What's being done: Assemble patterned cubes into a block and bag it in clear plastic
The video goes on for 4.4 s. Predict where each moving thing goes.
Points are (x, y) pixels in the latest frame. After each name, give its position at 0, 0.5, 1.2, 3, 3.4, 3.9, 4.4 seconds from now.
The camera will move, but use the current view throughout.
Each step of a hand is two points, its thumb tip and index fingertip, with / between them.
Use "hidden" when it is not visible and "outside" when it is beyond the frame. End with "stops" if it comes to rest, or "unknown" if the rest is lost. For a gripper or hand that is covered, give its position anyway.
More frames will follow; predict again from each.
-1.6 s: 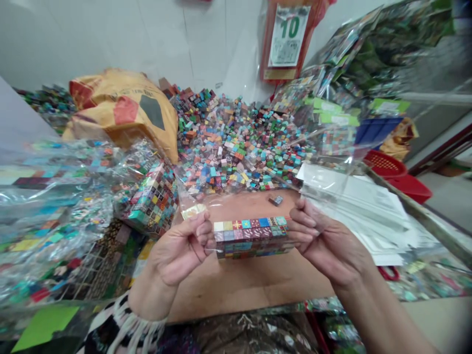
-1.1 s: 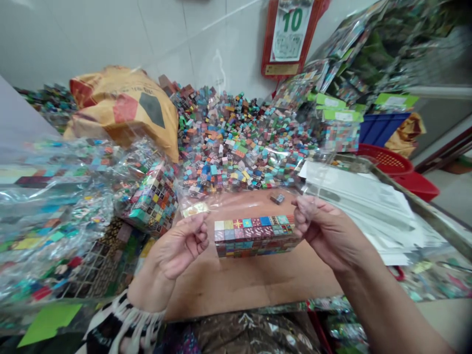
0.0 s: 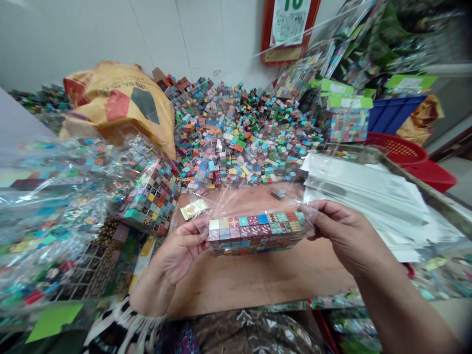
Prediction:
clear plastic bag: (252, 152) (252, 159) (255, 162) (253, 165) stops
right hand: (301, 208)/(302, 216) (303, 211)/(302, 222) (312, 215)/(312, 224) (306, 209)/(300, 216) (303, 207)/(295, 207) (300, 209)/(294, 207) (303, 205)/(300, 214)

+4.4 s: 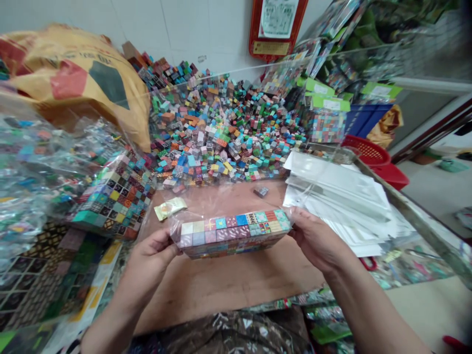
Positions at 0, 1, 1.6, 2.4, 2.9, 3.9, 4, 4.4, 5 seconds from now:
clear plastic bag: (230, 165) (231, 166) (230, 169) (229, 171) (228, 171) (228, 172) (229, 172) (229, 176) (233, 180)
right hand: (283, 207)/(280, 216) (280, 210)/(283, 212) (279, 214)/(278, 207) (278, 217)/(276, 207) (278, 219)/(274, 207) (279, 217)/(283, 220) (279, 216)/(282, 219) (283, 222)/(282, 222) (278, 217)/(282, 223)

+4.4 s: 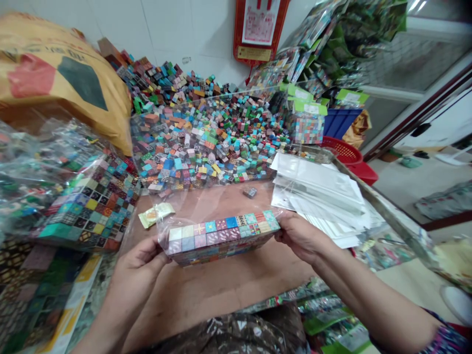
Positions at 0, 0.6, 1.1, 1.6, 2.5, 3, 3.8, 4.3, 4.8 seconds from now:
clear plastic bag: (218, 179) (222, 183) (223, 183) (219, 184) (219, 183) (218, 183) (218, 183) (224, 187) (224, 189)
left hand: (181, 247)/(178, 237) (179, 254)/(178, 239) (178, 255)/(178, 240) (178, 254)/(177, 239) (177, 252)/(175, 240) (179, 250)/(177, 235) (178, 251)/(176, 238) (180, 254)/(179, 240) (178, 251)/(177, 254)
right hand: (271, 222)/(270, 222) (267, 218)/(271, 224) (266, 217)/(271, 224) (271, 215)/(267, 219) (277, 222)/(279, 231) (278, 221)/(278, 229) (278, 225)/(279, 233) (274, 229)/(273, 229) (270, 226)/(268, 225)

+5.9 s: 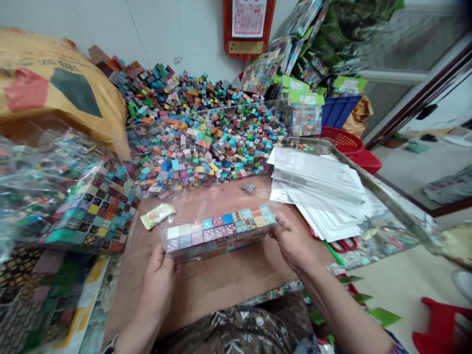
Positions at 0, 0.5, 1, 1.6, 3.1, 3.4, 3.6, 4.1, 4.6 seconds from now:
clear plastic bag: (215, 188) (223, 191) (223, 191) (215, 191) (195, 206) (199, 204) (198, 206) (201, 203) (202, 201)
left hand: (182, 245)/(178, 245) (177, 246)/(178, 254) (180, 247)/(180, 257) (155, 224)/(155, 218) (189, 246)/(182, 230) (189, 246)/(181, 228) (191, 248)/(180, 224) (194, 250)/(187, 227) (193, 245)/(188, 224)
right hand: (264, 218)/(264, 221) (262, 220)/(261, 221) (262, 222)/(260, 221) (277, 210)/(274, 208) (88, 171)/(142, 180) (128, 174)/(139, 189) (146, 184)/(159, 182) (161, 183)/(166, 170) (240, 175)/(242, 147)

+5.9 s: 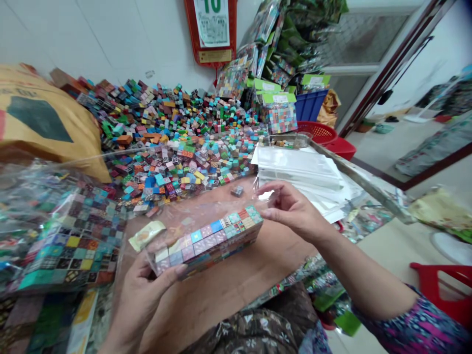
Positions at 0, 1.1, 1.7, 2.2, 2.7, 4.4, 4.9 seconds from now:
block of patterned cubes: (210, 243) (210, 243) (210, 243) (210, 241) (218, 243) (223, 239) (216, 240)
clear plastic bag: (195, 204) (196, 205) (195, 204) (197, 206) (204, 208) (214, 224) (208, 228)
left hand: (184, 261)/(171, 243) (181, 261)/(170, 241) (180, 258)/(166, 240) (183, 256)/(171, 237) (163, 271)/(160, 268) (180, 271)/(176, 276) (177, 278)/(175, 276)
right hand: (259, 213)/(258, 194) (258, 237)/(246, 211) (253, 222)/(254, 220) unknown

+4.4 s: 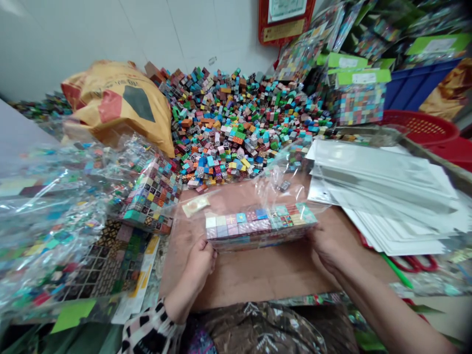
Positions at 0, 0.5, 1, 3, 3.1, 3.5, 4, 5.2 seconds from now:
left hand: (219, 241)/(214, 244) (215, 246)/(213, 244) (213, 248)/(213, 250) (207, 242)/(211, 248) (206, 241)/(209, 247) (206, 238)/(206, 247) (204, 233)/(204, 241) (205, 233)/(203, 241)

